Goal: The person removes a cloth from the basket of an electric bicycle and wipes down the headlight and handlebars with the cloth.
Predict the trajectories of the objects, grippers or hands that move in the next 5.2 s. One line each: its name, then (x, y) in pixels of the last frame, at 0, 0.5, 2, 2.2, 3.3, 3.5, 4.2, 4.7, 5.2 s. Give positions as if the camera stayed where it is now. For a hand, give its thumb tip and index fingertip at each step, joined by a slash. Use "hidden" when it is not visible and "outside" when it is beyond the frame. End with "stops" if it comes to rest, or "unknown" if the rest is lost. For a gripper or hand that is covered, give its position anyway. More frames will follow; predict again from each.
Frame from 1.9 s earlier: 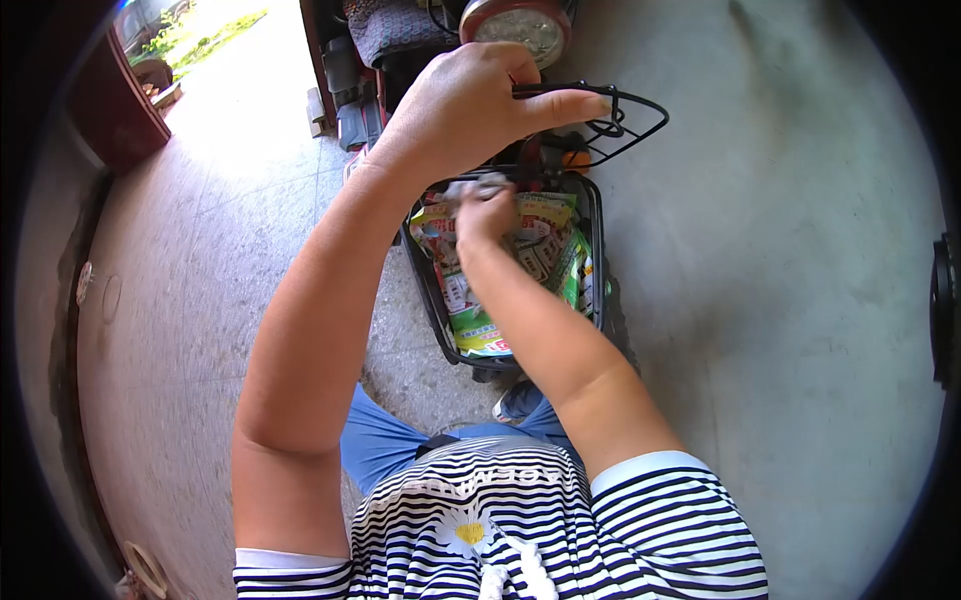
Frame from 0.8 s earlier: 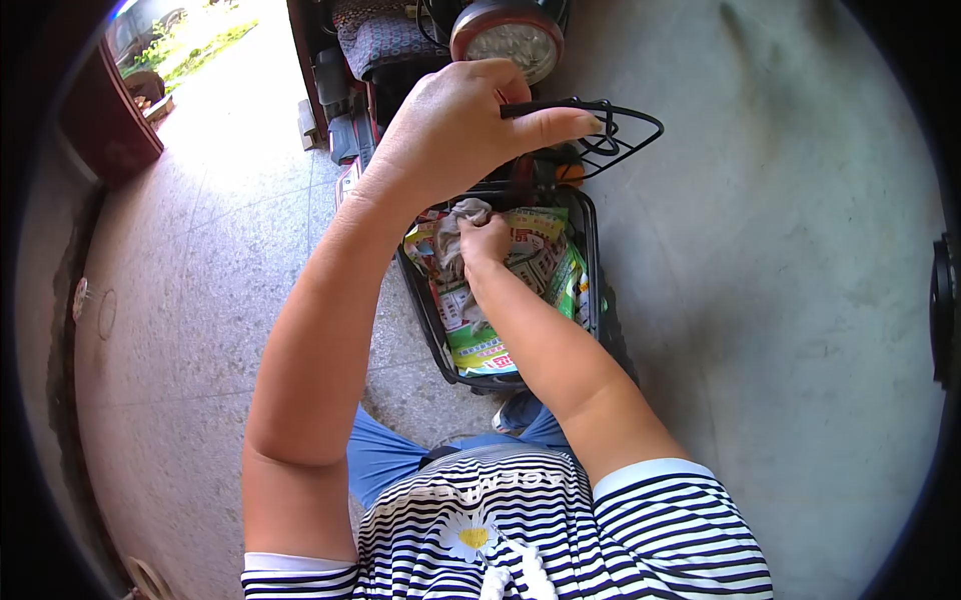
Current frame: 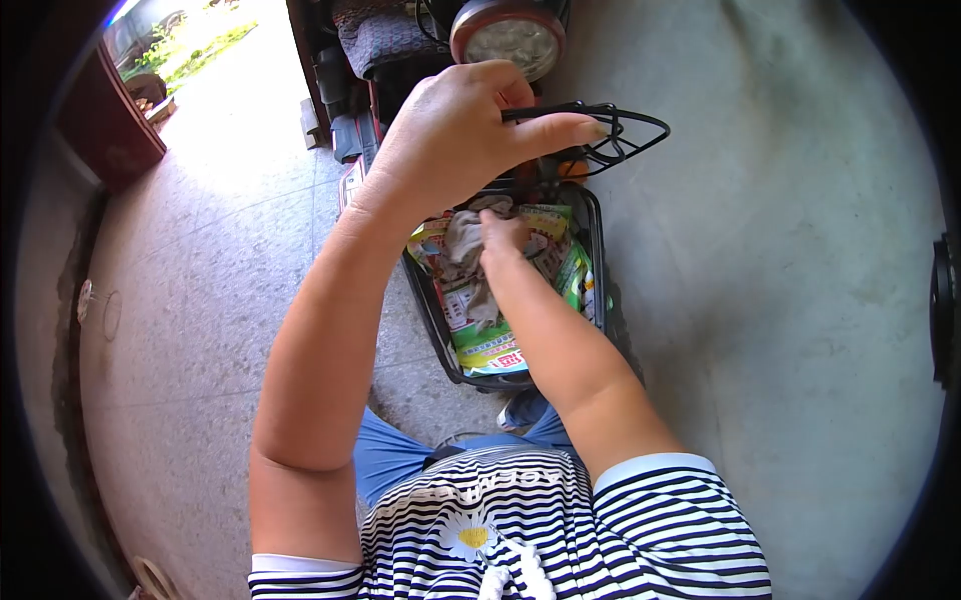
grey-beige cloth: (468, 246) (476, 248) (486, 248) (471, 216) (457, 232) (459, 241) (459, 251) (640, 325) (713, 288)
black wire basket lid: (569, 145) (569, 149) (551, 135) (550, 134) (535, 129) (536, 132) (528, 135) (531, 268) (513, 285)
left hand: (595, 138)/(513, 116) (572, 133)/(514, 115) (568, 101)/(518, 99) (565, 98)/(518, 95) (559, 81)/(512, 82) (566, 81)/(516, 86) (578, 92)/(516, 99) (550, 355)/(528, 286) (543, 378)/(540, 322)
right hand: (486, 201)/(496, 205) (488, 199)/(495, 206) (511, 198)/(533, 188) (480, 200)/(500, 188) (465, 197)/(474, 192) (464, 196)/(473, 192) (468, 222)/(459, 207) (710, 304)/(709, 277) (765, 246)/(767, 217)

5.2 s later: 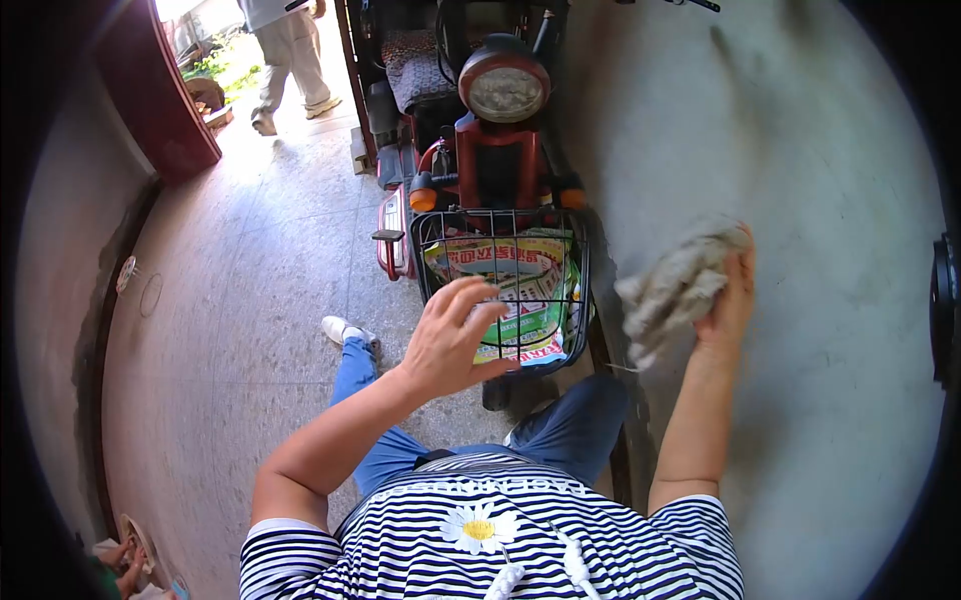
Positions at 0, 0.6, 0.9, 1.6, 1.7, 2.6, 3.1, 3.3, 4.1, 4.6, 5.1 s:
grey-beige cloth: (679, 288) (442, 142) (460, 199) (467, 191) (458, 188) (432, 168) (473, 144) (476, 136) (481, 154) (586, 194) (616, 178)
left hand: (511, 358)/(505, 304) (444, 158)/(433, 148) (462, 192)/(446, 188) (481, 194)/(464, 201) (495, 205)/(475, 207) (421, 136)/(431, 138) (472, 138)/(461, 142) (490, 142)/(469, 146) (485, 175)/(482, 169) (585, 192)/(590, 164) (477, 145)/(479, 140)
right hand: (727, 244)/(730, 218) (538, 228)/(535, 203) (538, 232)/(534, 213) (540, 230)/(537, 215) (539, 233)/(535, 218) (546, 227)/(541, 215) (547, 225)/(542, 213) (547, 226)/(542, 215) (549, 230)/(544, 217) (578, 221)/(582, 177) (642, 163)/(633, 157)

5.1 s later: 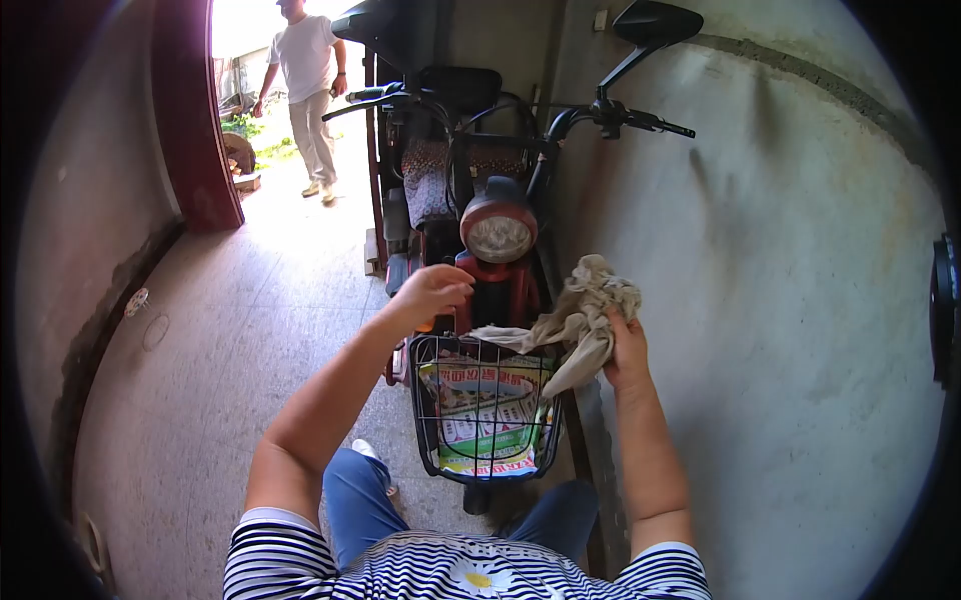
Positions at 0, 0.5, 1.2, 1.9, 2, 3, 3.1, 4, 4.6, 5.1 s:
grey-beige cloth: (586, 315) (539, 328) (495, 332) stops
left hand: (468, 285)/(471, 280) (495, 328)/(486, 294) (490, 357)/(465, 327) stops
right hand: (608, 301)/(602, 295) (553, 323)/(561, 300) (512, 343)/(517, 319) stops

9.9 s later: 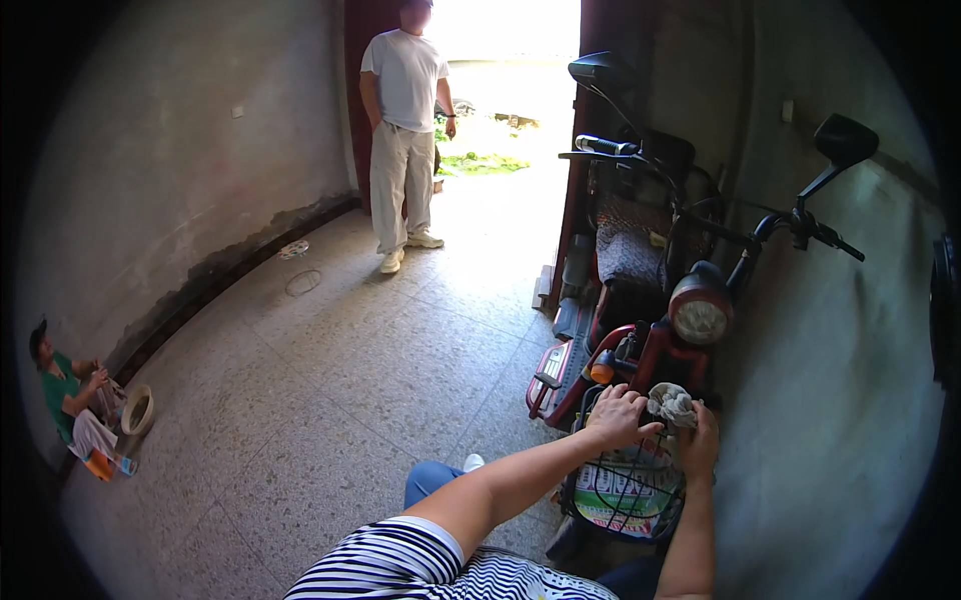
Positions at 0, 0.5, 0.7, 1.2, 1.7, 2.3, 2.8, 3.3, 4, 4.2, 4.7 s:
grey-beige cloth: (671, 405) (671, 404) (672, 404) (673, 405) (673, 406) (717, 400) (704, 399) (704, 273) (718, 276) (709, 273) (702, 265)
left hand: (658, 424)/(642, 397) (659, 424)/(643, 396) (658, 424)/(642, 395) (659, 424)/(643, 395) (657, 424)/(642, 394) (657, 426)/(644, 399) (670, 324)/(651, 281) (703, 318)/(689, 276) (693, 323)/(691, 269) stops
right hand: (683, 415)/(694, 399) (683, 416)/(694, 400) (682, 417)/(694, 400) (681, 417)/(694, 400) (683, 417)/(693, 400) (726, 380)/(727, 371) (717, 383)/(722, 368) (707, 266)/(705, 265) (716, 270)/(724, 284) (712, 264)/(715, 271) (693, 259)/(700, 260)

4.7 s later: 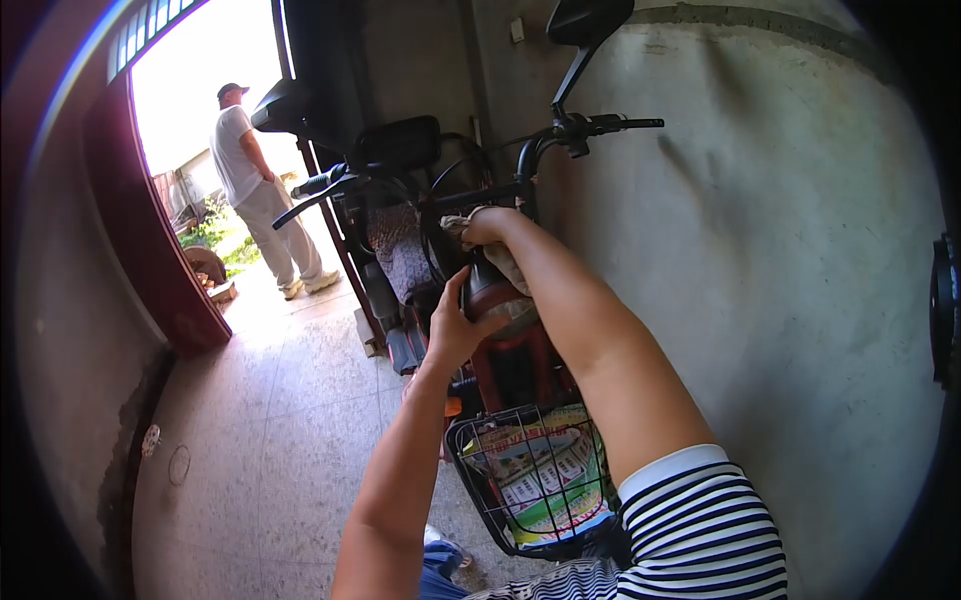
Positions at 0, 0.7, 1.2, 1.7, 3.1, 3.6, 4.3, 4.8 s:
grey-beige cloth: (478, 240) (471, 254) (452, 255) (438, 279) (464, 297) (468, 269) (505, 292) (532, 310)
left hand: (501, 318)/(466, 264) (501, 314)/(443, 265) (506, 313)/(433, 270) (500, 311)/(433, 293) (500, 308)/(464, 283) (498, 308)/(463, 284) stops
right hand: (465, 241)/(474, 235) (446, 276)/(482, 259) (440, 277)/(472, 266) (450, 291)/(463, 271) (469, 282)/(464, 259) (465, 275)/(461, 253) (524, 303)/(514, 273) (533, 288)/(532, 266)

